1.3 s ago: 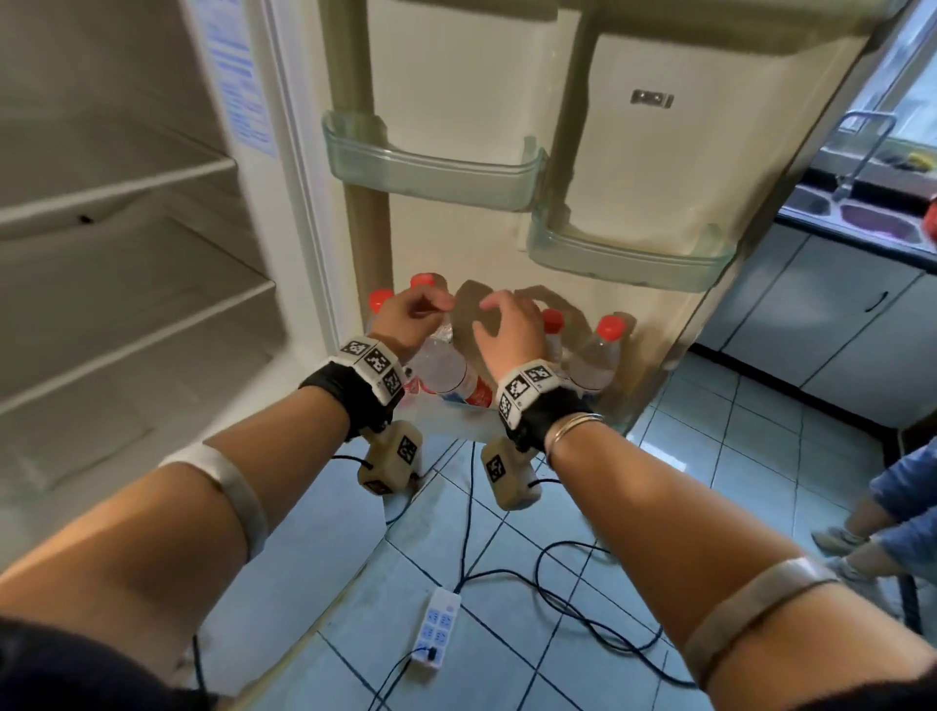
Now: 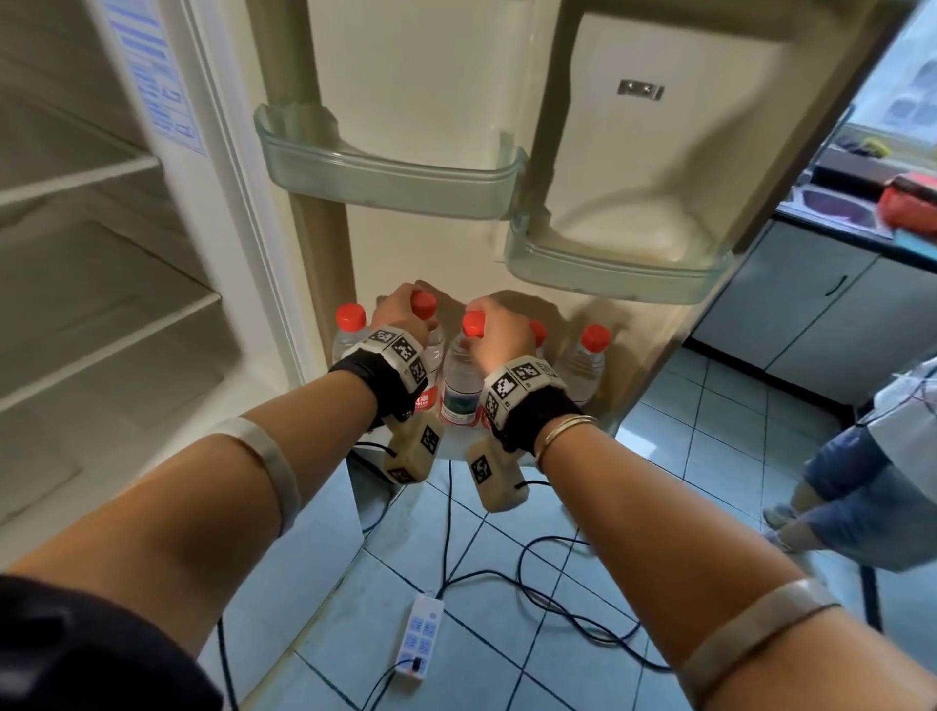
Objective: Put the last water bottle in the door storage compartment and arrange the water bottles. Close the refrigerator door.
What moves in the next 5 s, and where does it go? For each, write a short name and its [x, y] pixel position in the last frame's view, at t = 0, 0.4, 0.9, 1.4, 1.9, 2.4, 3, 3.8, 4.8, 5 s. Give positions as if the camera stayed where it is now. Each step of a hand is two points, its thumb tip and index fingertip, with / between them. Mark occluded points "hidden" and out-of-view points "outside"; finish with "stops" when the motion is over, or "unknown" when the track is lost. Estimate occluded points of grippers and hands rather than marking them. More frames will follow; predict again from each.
clear water bottle with red cap and red label: [348, 343] [348, 343] [348, 343] [366, 369] [374, 358] [376, 359] [358, 360] [358, 360] [358, 360] hidden
white refrigerator door: [534, 198] [534, 198] [534, 198] [534, 198] [534, 198] [534, 198] [534, 198] [522, 197] [604, 357] [609, 418]
left hand: [423, 316]/[420, 293] [430, 331]/[427, 302] [428, 339]/[433, 299] [377, 337]/[365, 299] [376, 323]/[372, 291] [372, 317]/[377, 286] [460, 331]/[459, 304] [500, 379]/[493, 350] [410, 586]/[400, 536] [347, 660]/[336, 604]
right hand: [480, 335]/[471, 305] [484, 329]/[472, 299] [473, 326]/[474, 292] [467, 324]/[467, 294] [467, 324]/[469, 296] [475, 325]/[476, 295] [592, 334]/[590, 317] [674, 313]/[720, 278] [778, 470]/[858, 381] [733, 562]/[854, 424]

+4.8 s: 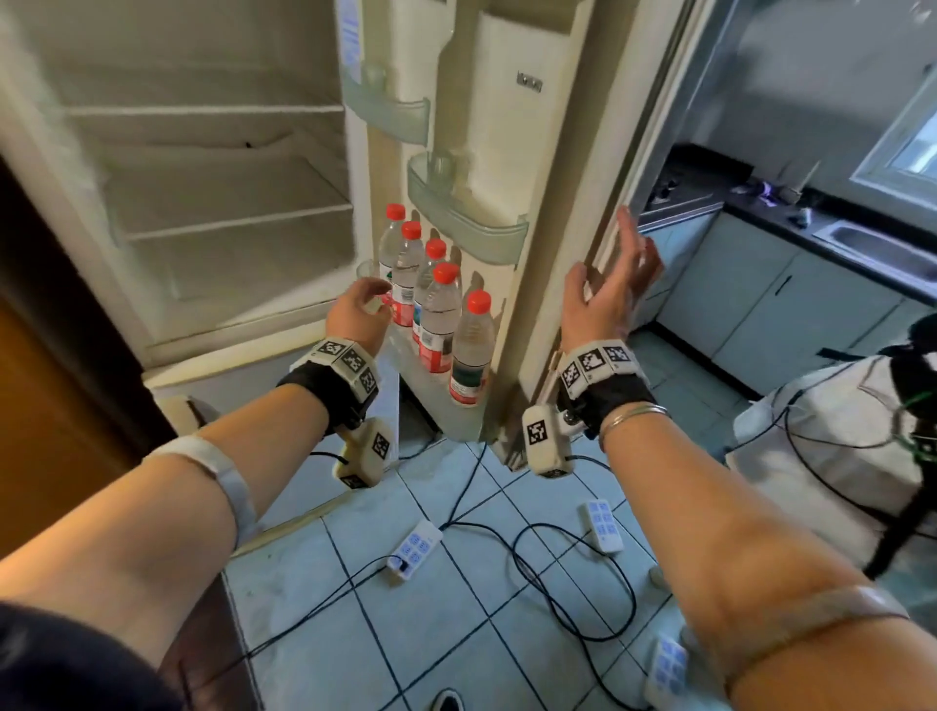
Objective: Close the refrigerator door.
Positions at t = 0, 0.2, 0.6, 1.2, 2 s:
white refrigerator door: [490, 169] [472, 178] [320, 151] [236, 95] [203, 55]
left hand: [384, 305]/[389, 286] [341, 311]/[346, 293] [207, 318]/[210, 298] [11, 302]/outside outside
right hand: [583, 264]/[624, 206] [517, 267]/[584, 200] [304, 268]/[376, 183] [97, 244]/[98, 144] [42, 173]/[23, 88]

